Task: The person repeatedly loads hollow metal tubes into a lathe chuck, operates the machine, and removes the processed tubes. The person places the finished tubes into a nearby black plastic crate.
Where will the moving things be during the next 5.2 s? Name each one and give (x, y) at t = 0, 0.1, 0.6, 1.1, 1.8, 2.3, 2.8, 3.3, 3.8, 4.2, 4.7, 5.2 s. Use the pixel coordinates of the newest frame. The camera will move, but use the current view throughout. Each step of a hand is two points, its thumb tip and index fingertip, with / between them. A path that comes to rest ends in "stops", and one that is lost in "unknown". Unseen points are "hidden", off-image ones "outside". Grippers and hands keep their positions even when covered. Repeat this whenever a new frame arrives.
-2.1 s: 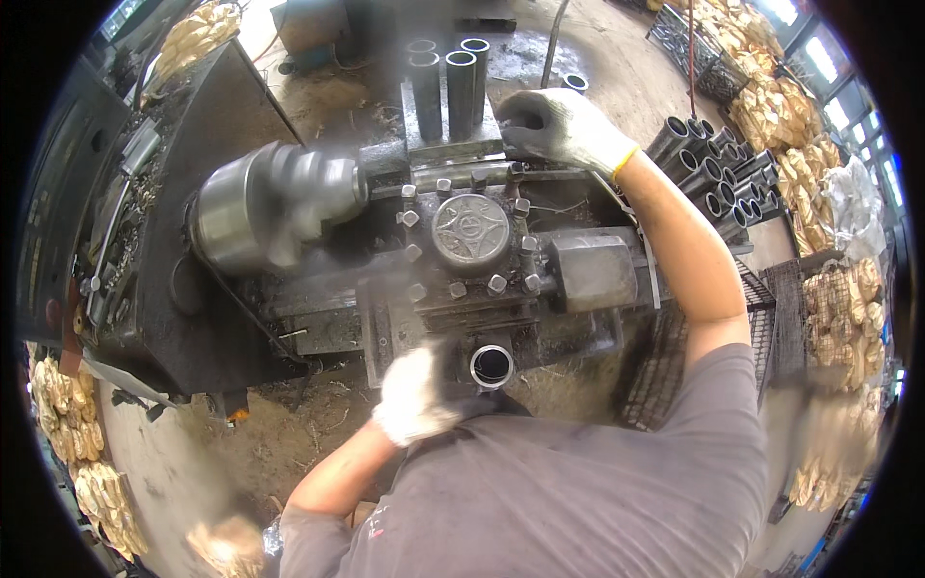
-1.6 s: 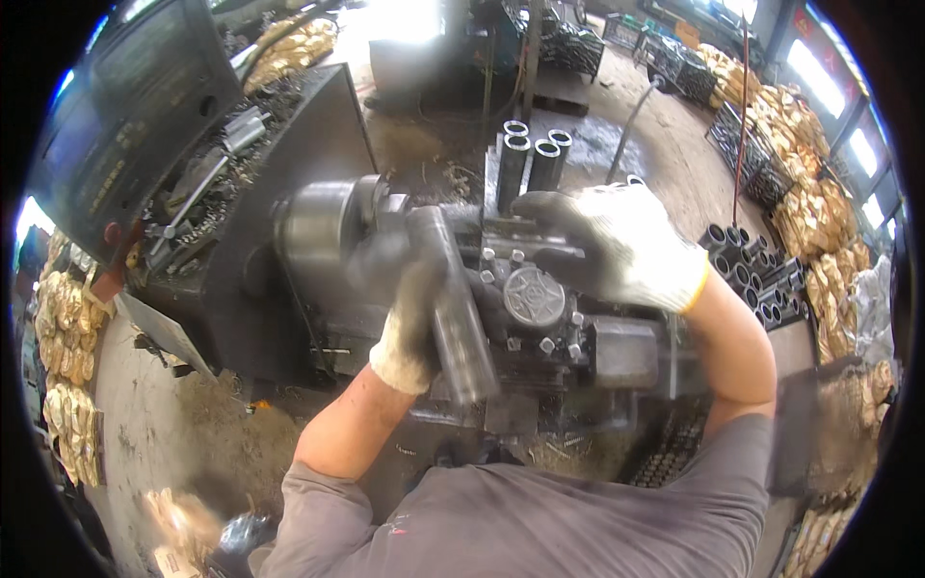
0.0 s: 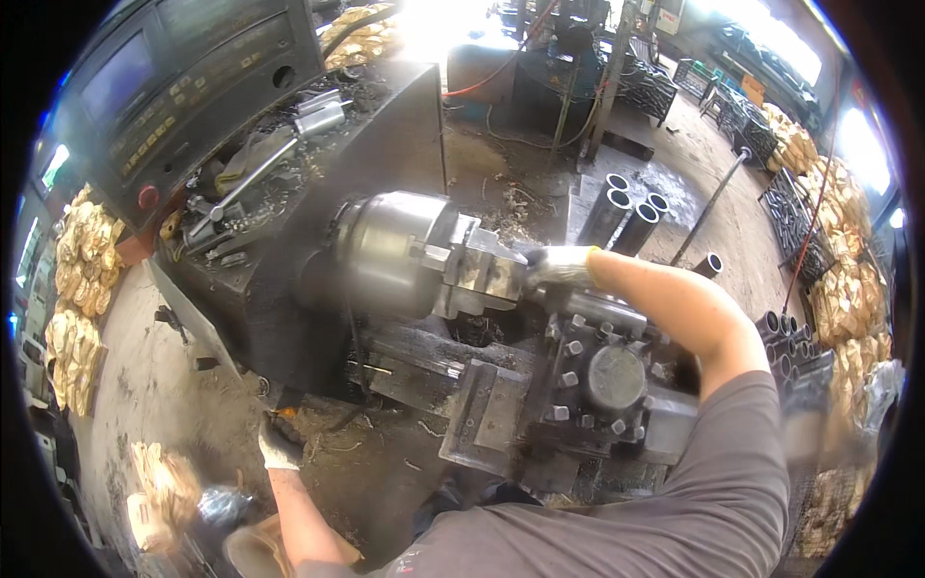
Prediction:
hollow metal tube: hidden hidden (650, 279) (752, 390) (516, 532) outside hidden hidden hidden hidden hidden hidden
left hand: (260, 413)/(273, 425) (263, 412)/(272, 425) (220, 393)/(202, 386) (194, 171)/(170, 154) outside outside outside outside unknown
right hand: (527, 295)/(521, 285) (524, 287)/(521, 280) (635, 303)/(647, 285) (751, 405)/(765, 372) (501, 557)/(497, 532) outside outside unknown

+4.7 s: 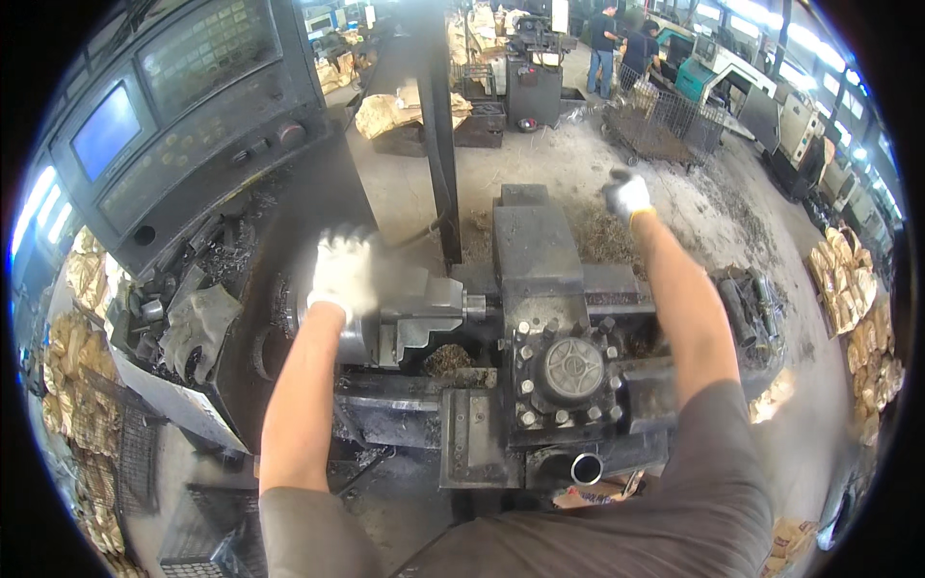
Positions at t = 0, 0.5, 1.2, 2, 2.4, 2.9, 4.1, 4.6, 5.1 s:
hollow metal tube: (565, 468) (565, 468) (565, 468) (539, 351) (503, 307) (445, 313) (446, 319) hidden hidden
hollow metal tube: (474, 305) (487, 307) (702, 435) hidden hidden hidden hidden hidden hidden
left hand: (375, 297)/(373, 243) (466, 337)/(467, 297) (453, 325)/(451, 285) (417, 431)/(414, 410) (277, 493)/(289, 478) (270, 488)/(276, 487) (390, 477)/(381, 468) outside outside
right hand: (588, 185)/(581, 182) (503, 327)/(504, 312) (683, 449)/(693, 443) (603, 362)/(599, 324) (544, 318)/(542, 307) (472, 304)/(456, 272) (494, 511)/(479, 503) (379, 537)/(379, 531) (357, 526)/(359, 518)

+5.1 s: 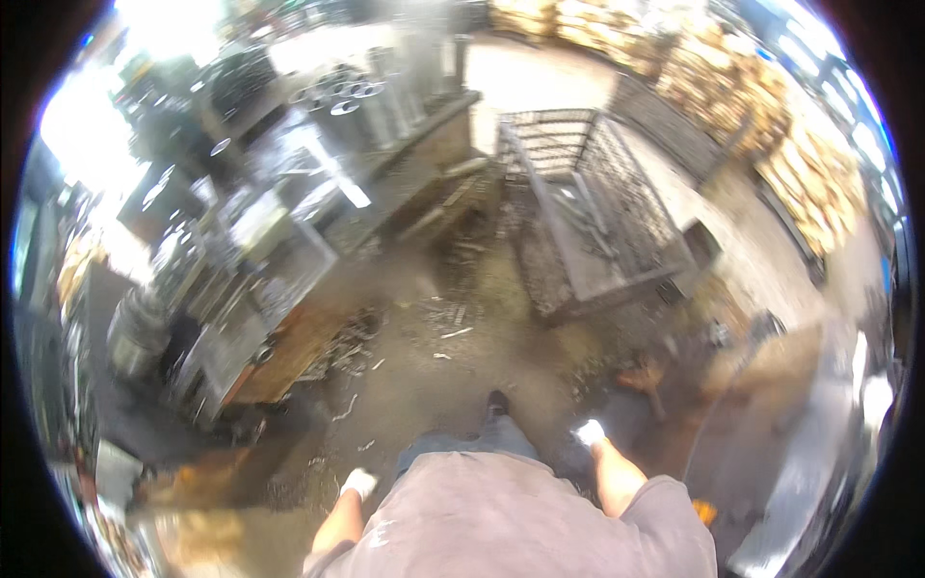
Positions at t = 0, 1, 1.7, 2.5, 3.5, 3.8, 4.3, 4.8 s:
hollow metal tube: hidden hidden hidden (520, 236) (562, 201) (536, 189) (272, 362) (192, 345)
hollow metal tube: hidden hidden hidden hidden (571, 199) (562, 201) (321, 279) (230, 317)
left hand: (378, 475)/(371, 474) (196, 490)/(201, 499) (289, 400)/(296, 403) (529, 157)/(532, 154) (532, 163)/(537, 157) (532, 196)/(530, 190) (303, 353)/(289, 335) (218, 344)/(204, 335)
right hand: (568, 433)/(571, 437) (481, 376)/(486, 383) (499, 295)/(498, 293) (527, 249)/(526, 255) (567, 216)/(567, 220) (562, 222)/(564, 220) (360, 325)/(340, 304) (247, 337)/(239, 310)

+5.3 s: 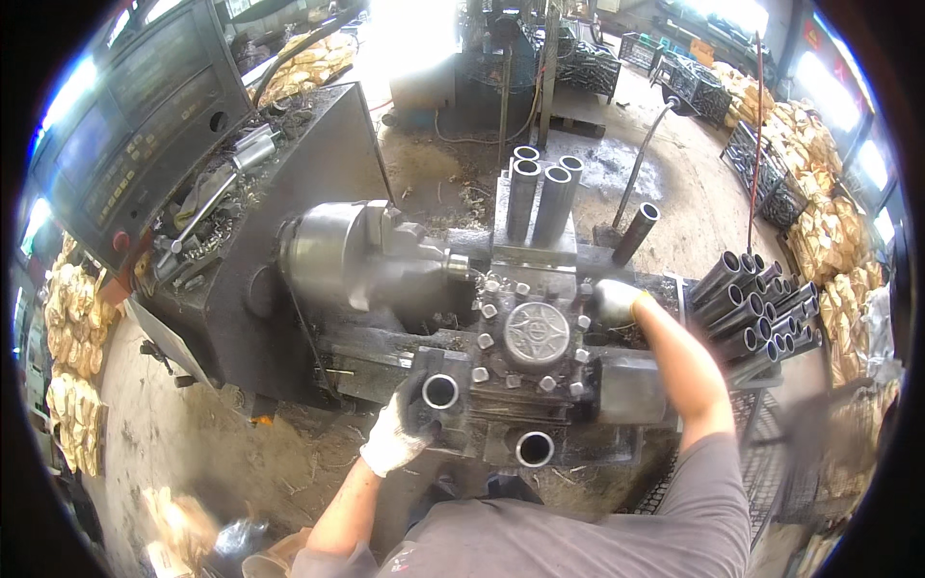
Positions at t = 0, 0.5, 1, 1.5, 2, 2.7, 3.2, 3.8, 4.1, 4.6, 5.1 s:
hollow metal tube: (455, 266) (455, 266) (458, 261) (485, 273) (533, 271) hidden hidden hidden (600, 230) (553, 495) (436, 516)
hollow metal tube: (431, 400) (445, 398) (445, 398) (445, 398) (445, 398) (487, 242) (486, 273) (455, 265) stops
left hand: (437, 419)/(423, 375) (387, 367)/(378, 326) (458, 286)/(462, 253) (456, 286)/(464, 254) (436, 368)/(422, 313) (290, 274)/(312, 264) (248, 430)/(264, 434) (248, 427)/(256, 426) (178, 313)/(162, 300) (204, 248)/(180, 216) (417, 533)/(404, 523)
right hand: (594, 321)/(589, 308) (520, 243)/(532, 241) (471, 289)/(474, 285) (521, 291)/(514, 293) (581, 297)/(570, 274) (538, 270)/(543, 245) (505, 291)/(506, 267) (557, 288)/(558, 280) (587, 249)/(600, 226) (524, 499)/(535, 463) (431, 536)/(415, 511)

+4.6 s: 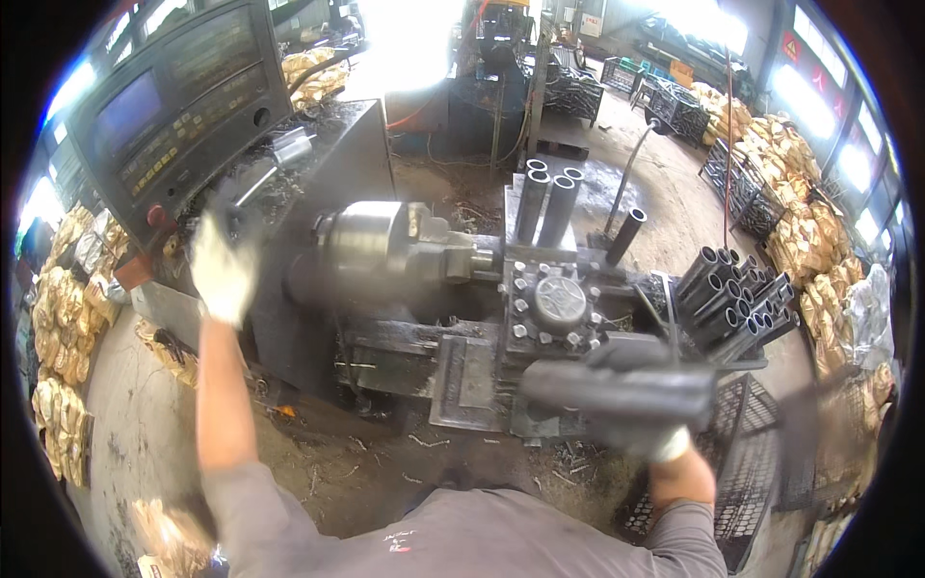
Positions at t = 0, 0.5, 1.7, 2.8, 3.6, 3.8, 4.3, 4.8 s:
hollow metal tube: (614, 390) (474, 483) hidden hidden hidden hidden hidden hidden
left hand: (261, 219)/(238, 186) (436, 528)/(421, 520) outside unknown
right hand: (586, 411)/(595, 368) (467, 512)/(451, 486) unknown

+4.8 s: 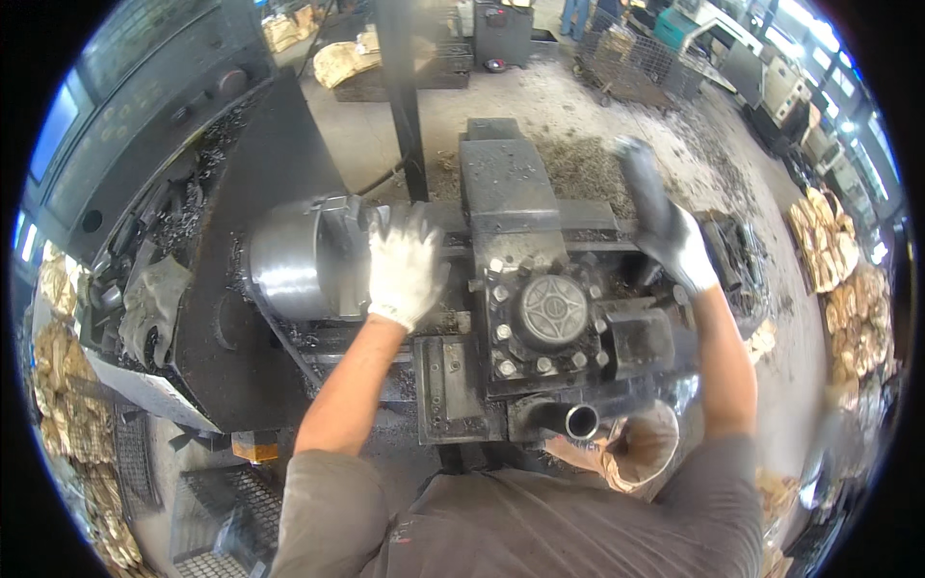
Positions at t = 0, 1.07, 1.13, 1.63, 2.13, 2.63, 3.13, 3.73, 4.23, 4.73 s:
hollow metal tube: (561, 419) (508, 215) (507, 223) (421, 250) (441, 246) (441, 246) (441, 246) hidden hidden hidden
left hand: (446, 269)/(442, 232) (326, 419)/(333, 413) (298, 437)/(314, 428) (253, 459)/(267, 463) (260, 454)/(254, 457) (227, 155)/(184, 122) (392, 401)/(377, 391) outside outside outside
right hand: (640, 250)/(652, 228) (555, 239)/(551, 222) (547, 237)/(548, 227) (439, 245)/(422, 218) (624, 217)/(619, 190) (620, 446)/(614, 447) (586, 452)/(586, 451) (460, 423)/(463, 415) (364, 446)/(367, 441) (298, 562)/(299, 561)

